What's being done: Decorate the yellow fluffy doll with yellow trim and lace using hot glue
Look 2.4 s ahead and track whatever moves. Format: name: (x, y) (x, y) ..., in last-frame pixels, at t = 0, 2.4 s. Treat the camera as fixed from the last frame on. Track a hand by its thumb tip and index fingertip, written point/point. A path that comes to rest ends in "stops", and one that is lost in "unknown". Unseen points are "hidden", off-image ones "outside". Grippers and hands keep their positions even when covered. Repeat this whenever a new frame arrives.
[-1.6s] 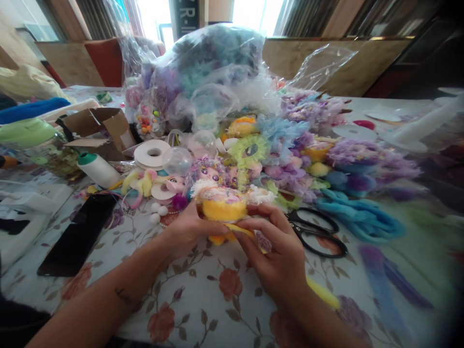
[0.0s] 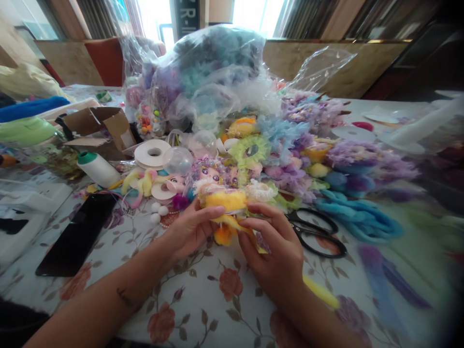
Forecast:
yellow fuzzy trim strip: (246, 230) (268, 271)
left hand: (229, 206)/(229, 189) (225, 205)/(217, 187)
right hand: (247, 228)/(242, 226) (324, 245)/(315, 241)

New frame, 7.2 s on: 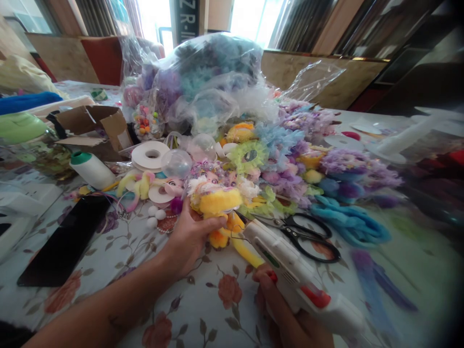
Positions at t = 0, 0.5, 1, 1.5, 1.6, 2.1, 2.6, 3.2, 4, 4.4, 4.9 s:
white hot glue gun: (297, 273) (298, 272) (298, 270) (299, 269) (299, 272) (300, 269) (299, 269) (299, 270) (293, 271) (286, 271) (292, 271)
left hand: (229, 215)/(206, 186) (227, 214)/(206, 184) (228, 215)/(208, 187) (228, 215)/(208, 187) (228, 215)/(208, 187) (228, 214)/(209, 187) (226, 214)/(214, 188) (225, 214)/(220, 195) (226, 215)/(225, 206) (225, 215)/(226, 201) (227, 215)/(225, 197)

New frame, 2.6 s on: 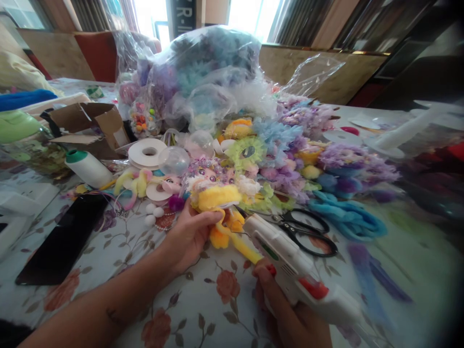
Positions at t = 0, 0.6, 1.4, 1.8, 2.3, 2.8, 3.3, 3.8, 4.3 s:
white hot glue gun: (296, 264) (296, 264) (290, 266) (284, 266) (289, 265) (286, 266) (292, 264) (296, 262) (297, 262)
left hand: (223, 211)/(211, 185) (222, 211)/(218, 191) (224, 212)/(222, 203) (223, 212)/(224, 197) (224, 211)/(222, 194) (224, 212)/(223, 201) (225, 211)/(223, 193) stops
right hand: (260, 264)/(264, 303) (263, 263)/(263, 299) (258, 269)/(261, 302) (252, 271)/(253, 293) (256, 267)/(260, 301) (253, 269)/(257, 295) (257, 266)/(259, 299) (261, 262)/(260, 293) (260, 263)/(260, 291)

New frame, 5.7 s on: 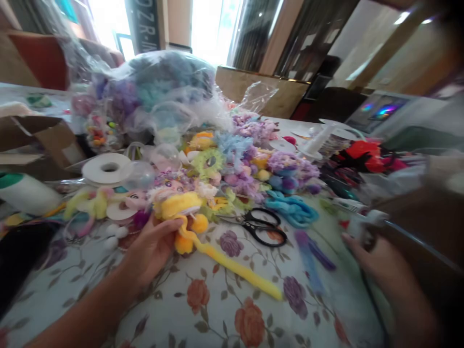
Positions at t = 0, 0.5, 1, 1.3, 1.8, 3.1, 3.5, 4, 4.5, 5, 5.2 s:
yellow fluffy doll: (180, 207) (177, 206) (185, 212) (186, 213) (188, 216) stops
yellow fuzzy trim strip: (232, 265) (196, 234) (215, 256) (216, 254) (217, 252) (217, 250) (218, 249) (219, 248) (220, 253) stops
left hand: (184, 219)/(181, 203) (185, 218)/(179, 204) (191, 227)/(178, 195) (190, 227)/(181, 198) (194, 228)/(189, 202) (198, 236)/(194, 213) (196, 235)/(191, 209) (196, 235)/(192, 208) (196, 233)/(195, 203) (199, 235)/(195, 206) (199, 235)/(193, 209)

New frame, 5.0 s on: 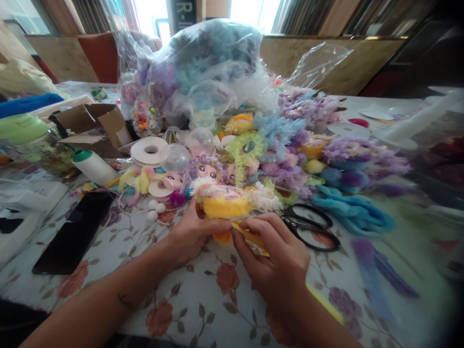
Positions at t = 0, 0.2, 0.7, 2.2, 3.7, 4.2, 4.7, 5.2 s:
left hand: (236, 223)/(231, 193) (236, 223)/(229, 196) (236, 225)/(231, 199) (239, 239)/(232, 201) (239, 237)/(228, 200) (237, 232)/(223, 197) stops

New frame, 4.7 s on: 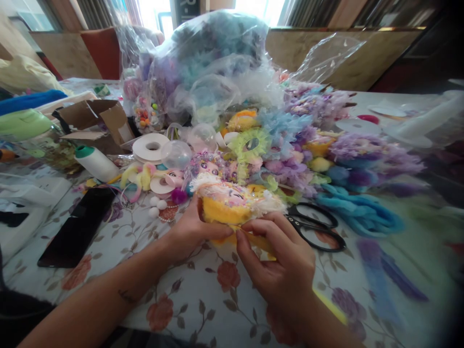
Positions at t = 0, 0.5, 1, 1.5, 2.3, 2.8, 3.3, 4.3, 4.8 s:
left hand: (237, 231)/(226, 194) (237, 231)/(228, 197) (237, 231)/(233, 199) (235, 227)/(232, 199) (236, 226)/(228, 190) (233, 224)/(223, 186) (230, 215)/(226, 188) (234, 226)/(226, 190) (235, 230)/(226, 191)
right hand: (243, 229)/(243, 234) (245, 228)/(244, 235) (245, 227)/(244, 236) (242, 222)/(247, 231) (242, 221)/(246, 228) (243, 221)/(249, 225) (240, 223)/(247, 230) (240, 222)/(246, 232) (241, 222)/(244, 227)

